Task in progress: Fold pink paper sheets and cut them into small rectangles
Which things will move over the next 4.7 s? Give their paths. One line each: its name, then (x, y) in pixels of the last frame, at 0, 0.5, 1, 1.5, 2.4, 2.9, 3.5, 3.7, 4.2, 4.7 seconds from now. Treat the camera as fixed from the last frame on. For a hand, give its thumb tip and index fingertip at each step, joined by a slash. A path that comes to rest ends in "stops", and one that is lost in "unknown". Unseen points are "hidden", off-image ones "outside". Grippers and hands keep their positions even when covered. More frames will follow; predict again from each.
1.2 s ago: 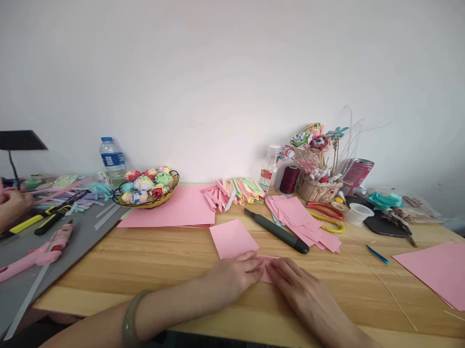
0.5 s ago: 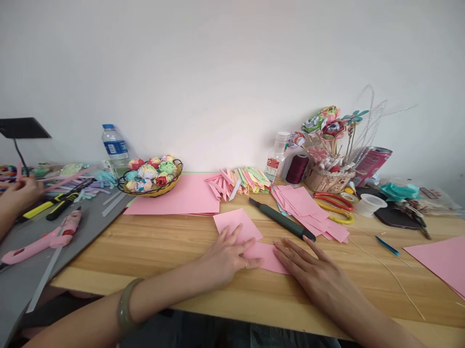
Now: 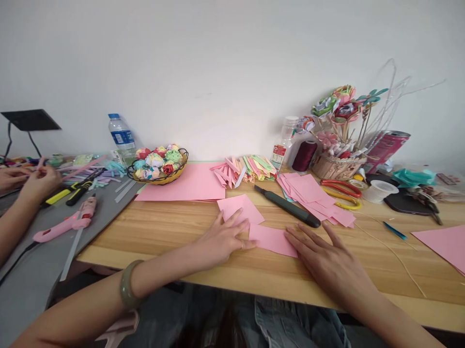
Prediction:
folded pink paper: (272, 240) (275, 243) (252, 225) (254, 225) stops
dark green utility knife: (290, 208) (288, 207) (294, 207) (330, 257) (303, 275) (300, 276) (298, 277) (298, 277) (300, 280) (300, 280)
left hand: (233, 242)/(257, 245) (251, 234)/(261, 240) (254, 201)/(263, 206) (257, 225)/(266, 214) (258, 228)/(266, 215) stops
right hand: (305, 250)/(286, 236) (304, 220)/(298, 207) (307, 217)/(302, 202) (345, 273)/(325, 241) (329, 300)/(304, 265) (327, 301)/(301, 265) (319, 303)/(299, 269) (319, 302)/(296, 267) (323, 308)/(296, 273) (323, 309)/(300, 271)

